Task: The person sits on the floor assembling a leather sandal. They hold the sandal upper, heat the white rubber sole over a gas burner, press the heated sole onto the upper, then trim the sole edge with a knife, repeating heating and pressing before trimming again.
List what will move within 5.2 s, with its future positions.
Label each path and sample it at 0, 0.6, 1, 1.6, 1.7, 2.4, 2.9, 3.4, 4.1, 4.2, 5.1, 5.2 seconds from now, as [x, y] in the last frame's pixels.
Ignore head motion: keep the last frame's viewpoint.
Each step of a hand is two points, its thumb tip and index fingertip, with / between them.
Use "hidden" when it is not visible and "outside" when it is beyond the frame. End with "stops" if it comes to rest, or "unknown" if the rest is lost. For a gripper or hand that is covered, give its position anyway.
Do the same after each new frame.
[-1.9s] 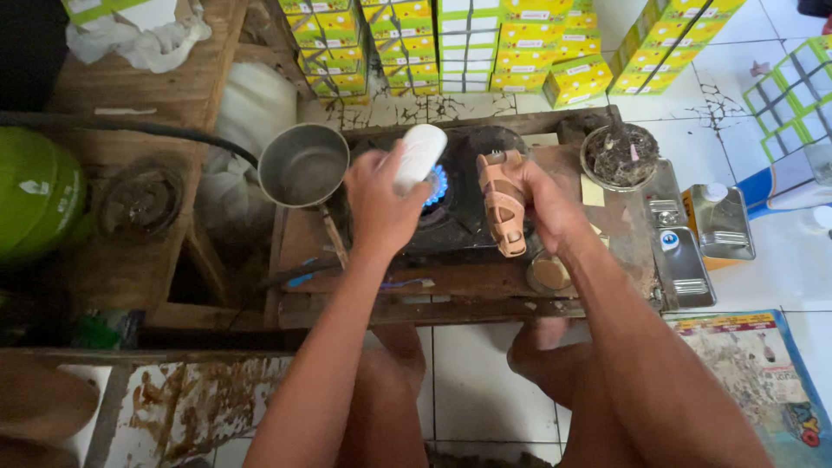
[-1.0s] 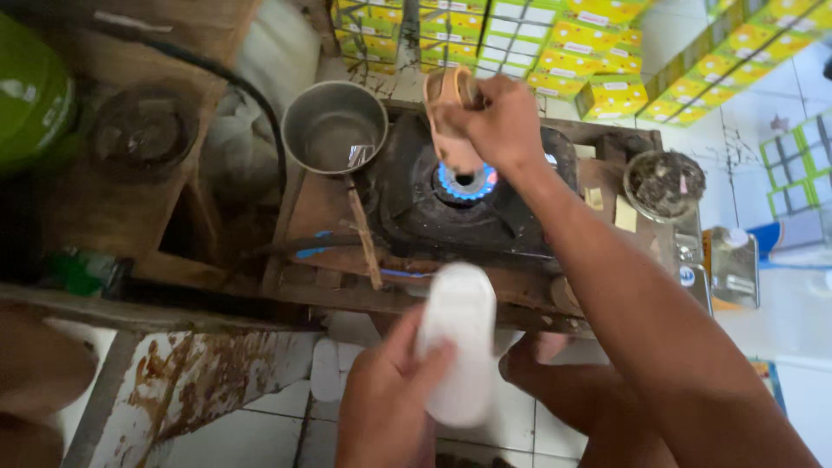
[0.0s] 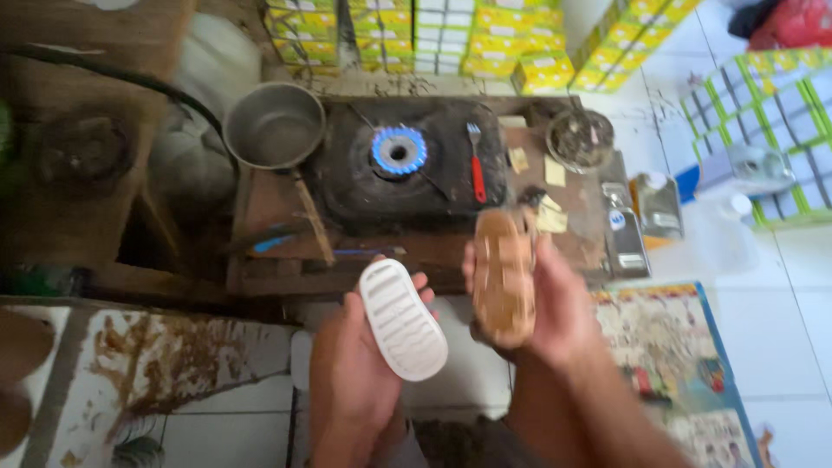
white rubber sole: [402, 320] [445, 386] [435, 397] [442, 439] [443, 447] [441, 463] outside outside outside outside outside outside
tan leather sandal upper on last: [503, 278] [490, 403] [474, 403] outside outside outside outside outside outside outside outside outside
left hand: [347, 296]/[391, 263] [422, 388]/[445, 332] [413, 384]/[441, 342] outside/[443, 415] outside/[442, 426] outside/[444, 445] outside outside outside outside outside outside
right hand: [542, 236]/[483, 232] [467, 450]/[519, 369] [456, 445]/[500, 369] outside/[514, 461] outside outside/[518, 467] outside/[467, 454] outside outside outside outside outside

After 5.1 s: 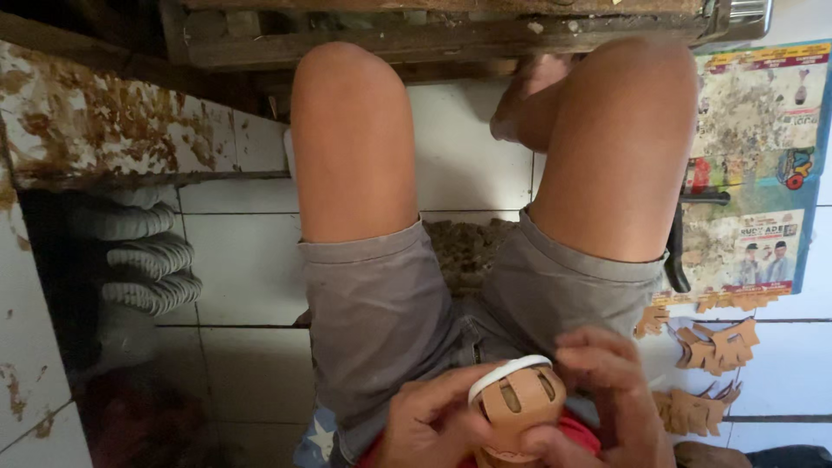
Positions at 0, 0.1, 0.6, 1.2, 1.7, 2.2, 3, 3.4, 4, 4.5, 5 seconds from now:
white rubber sole: [504, 372] [503, 379] [525, 191] [519, 111] [538, 181] [543, 267] [536, 243] [559, 277] [561, 293] [551, 233] [534, 236]
tan leather sandal upper on last: [520, 411] [516, 411] [467, 155] [535, 67] [545, 123] [497, 292] [500, 290] [524, 321] [550, 368] [517, 286] [500, 261]
black metal cobbler's hammer: [680, 227] [680, 227] [680, 227] [680, 227] [680, 227] [680, 227] [680, 227] [680, 227] [680, 227] [678, 213] [677, 247]
left hand: [484, 417]/[503, 376] [507, 446]/[508, 373] [530, 206]/[490, 80] [555, 124]/[553, 25] [576, 198]/[566, 94] [465, 264]/[486, 183] [534, 331]/[514, 215] [552, 361]/[553, 257] [592, 396]/[565, 305] [559, 317]/[511, 184] [484, 238]/[505, 194]
right hand: [529, 437]/[564, 352] [537, 437]/[563, 329] [491, 281]/[542, 193] [565, 138]/[591, 82] [559, 210]/[516, 216] [555, 320]/[562, 229] [581, 301]/[578, 247] [598, 303]/[602, 262] [638, 265]/[652, 204] [660, 213]/[660, 190] [587, 244]/[555, 220]

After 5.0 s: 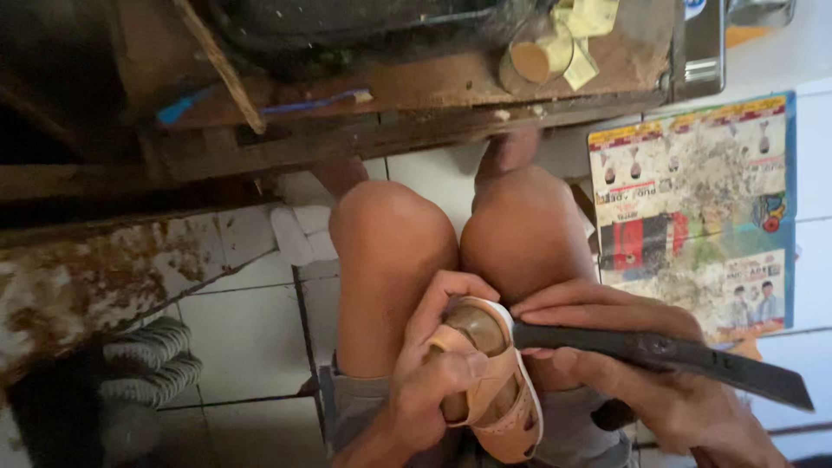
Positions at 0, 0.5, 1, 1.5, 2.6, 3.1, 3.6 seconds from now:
white rubber sole: [517, 354] [528, 374] [525, 370] [526, 338] [522, 353] [539, 360] [538, 355]
tan leather sandal upper on last: [487, 382] [486, 385] [489, 381] [494, 369] [512, 389] [496, 380] [493, 373]
black metal cobbler's hammer: [657, 354] [661, 381] [677, 442] [702, 464] [685, 314] [679, 352] [689, 413]
left hand: [468, 366]/[486, 303] [457, 363]/[487, 298] [454, 349]/[476, 284] [408, 318]/[442, 272] [535, 433]/[520, 357] [503, 398]/[508, 336] [493, 363]/[507, 329]
right hand: [569, 359]/[536, 329] [589, 418]/[551, 384] [594, 444]/[561, 405] [645, 456]/[584, 395] [611, 368]/[557, 346] [623, 394]/[572, 365] [610, 429]/[576, 392]

